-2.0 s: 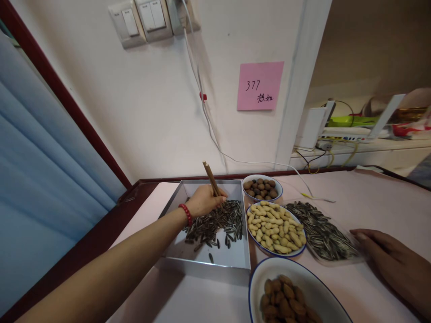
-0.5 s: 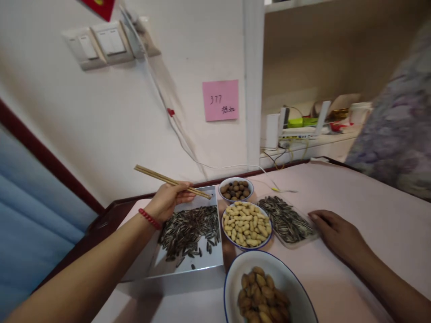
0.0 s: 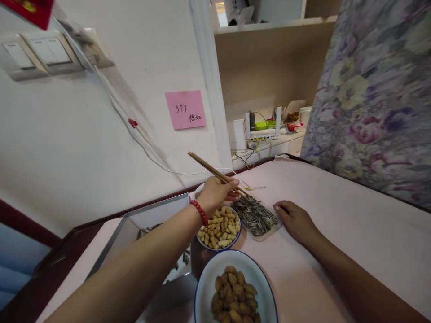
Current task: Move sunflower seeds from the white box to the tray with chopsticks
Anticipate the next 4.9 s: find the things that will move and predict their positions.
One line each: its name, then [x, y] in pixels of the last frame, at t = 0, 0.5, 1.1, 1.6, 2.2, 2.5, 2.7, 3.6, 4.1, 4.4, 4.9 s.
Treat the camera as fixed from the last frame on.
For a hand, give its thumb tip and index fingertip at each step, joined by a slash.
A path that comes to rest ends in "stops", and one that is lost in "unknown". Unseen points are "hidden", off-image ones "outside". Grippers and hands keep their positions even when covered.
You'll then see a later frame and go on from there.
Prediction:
pair of wooden chopsticks: [219, 175] [131, 183] [167, 204] [168, 208] [166, 207] [158, 202] [144, 187] [132, 184] [139, 214] [151, 217] [158, 222]
left hand: [239, 181]/[240, 183] [164, 184]/[168, 183] [180, 213]/[182, 212] [180, 215]/[182, 217] [177, 214]/[179, 219] [172, 210]/[174, 213] [171, 196]/[173, 199] [174, 190]/[177, 189] [162, 225]/[165, 225] [169, 230]/[174, 229] [172, 232]/[177, 231]

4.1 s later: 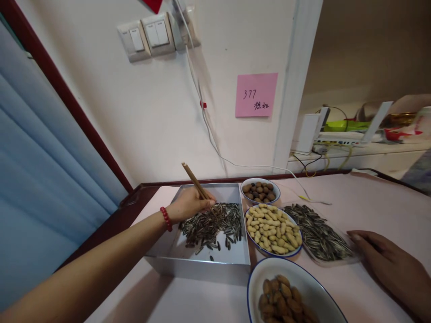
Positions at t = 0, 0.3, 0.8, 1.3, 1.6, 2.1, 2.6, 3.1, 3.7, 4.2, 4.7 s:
pair of wooden chopsticks: [198, 186] [206, 192] [210, 198] [206, 192] [206, 194] [205, 195] [199, 193] [195, 191] [199, 200] [201, 197] [195, 190]
left hand: [217, 203]/[217, 203] [222, 209]/[224, 209] [222, 211]/[224, 212] [220, 206]/[221, 209] [222, 208]/[222, 209] [220, 212]/[221, 212] [211, 208]/[210, 209] [211, 208]/[214, 207] [209, 214]/[214, 214] [210, 210]/[211, 211] [210, 203]/[208, 205]

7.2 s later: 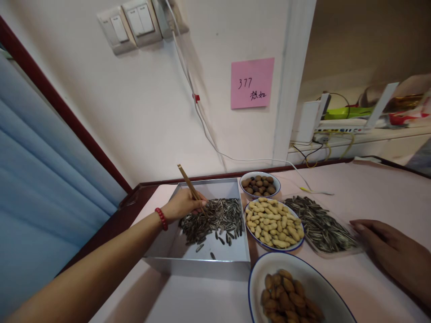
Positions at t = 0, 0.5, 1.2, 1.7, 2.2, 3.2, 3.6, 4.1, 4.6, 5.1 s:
pair of wooden chopsticks: [191, 188] [190, 187] [224, 146] [261, 154] [187, 186] [201, 193] stops
left hand: [210, 203]/[209, 205] [208, 200]/[207, 202] [258, 165]/[253, 169] [299, 173]/[293, 177] [212, 199]/[210, 198] [217, 206]/[218, 206] stops

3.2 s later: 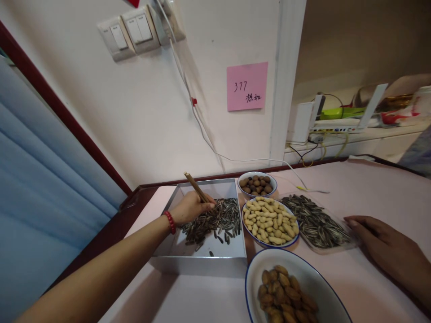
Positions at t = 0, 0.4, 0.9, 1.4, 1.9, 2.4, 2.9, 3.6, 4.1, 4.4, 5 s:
pair of wooden chopsticks: [200, 193] [202, 194] [203, 192] [202, 193] [202, 193] [187, 183] [253, 146] [192, 158] [205, 191] [205, 192] [208, 195]
left hand: [215, 206]/[217, 206] [215, 208]/[218, 208] [215, 205]/[216, 207] [215, 207]/[215, 209] [213, 206]/[215, 208] [208, 197]/[209, 199] [294, 172]/[287, 171] [232, 176]/[229, 178] [217, 209]/[222, 207] stops

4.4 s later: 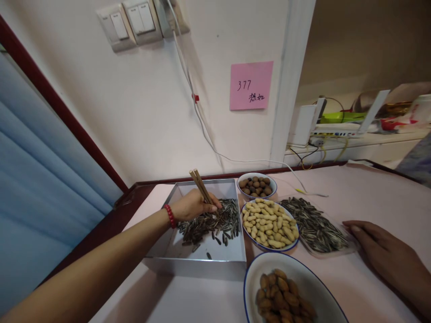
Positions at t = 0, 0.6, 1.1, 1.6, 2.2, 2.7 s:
left hand: [216, 209]/[222, 208] [217, 211]/[223, 209] [219, 210]/[221, 211] [218, 208]/[219, 210] [217, 200]/[216, 201] [216, 200]/[214, 202]

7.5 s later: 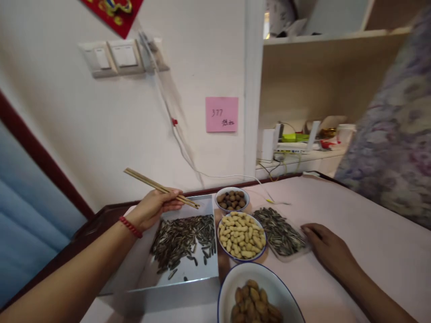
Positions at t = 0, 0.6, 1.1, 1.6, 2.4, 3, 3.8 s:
pair of wooden chopsticks: [162, 188] [257, 183] [168, 193] [169, 209] [172, 209] [168, 206] [160, 187]
left hand: [181, 193]/[183, 193] [283, 198]/[280, 201] [192, 206]/[192, 205] [187, 220]/[188, 219] [186, 222]/[187, 225] [187, 219]/[185, 223] [180, 195]/[184, 193]

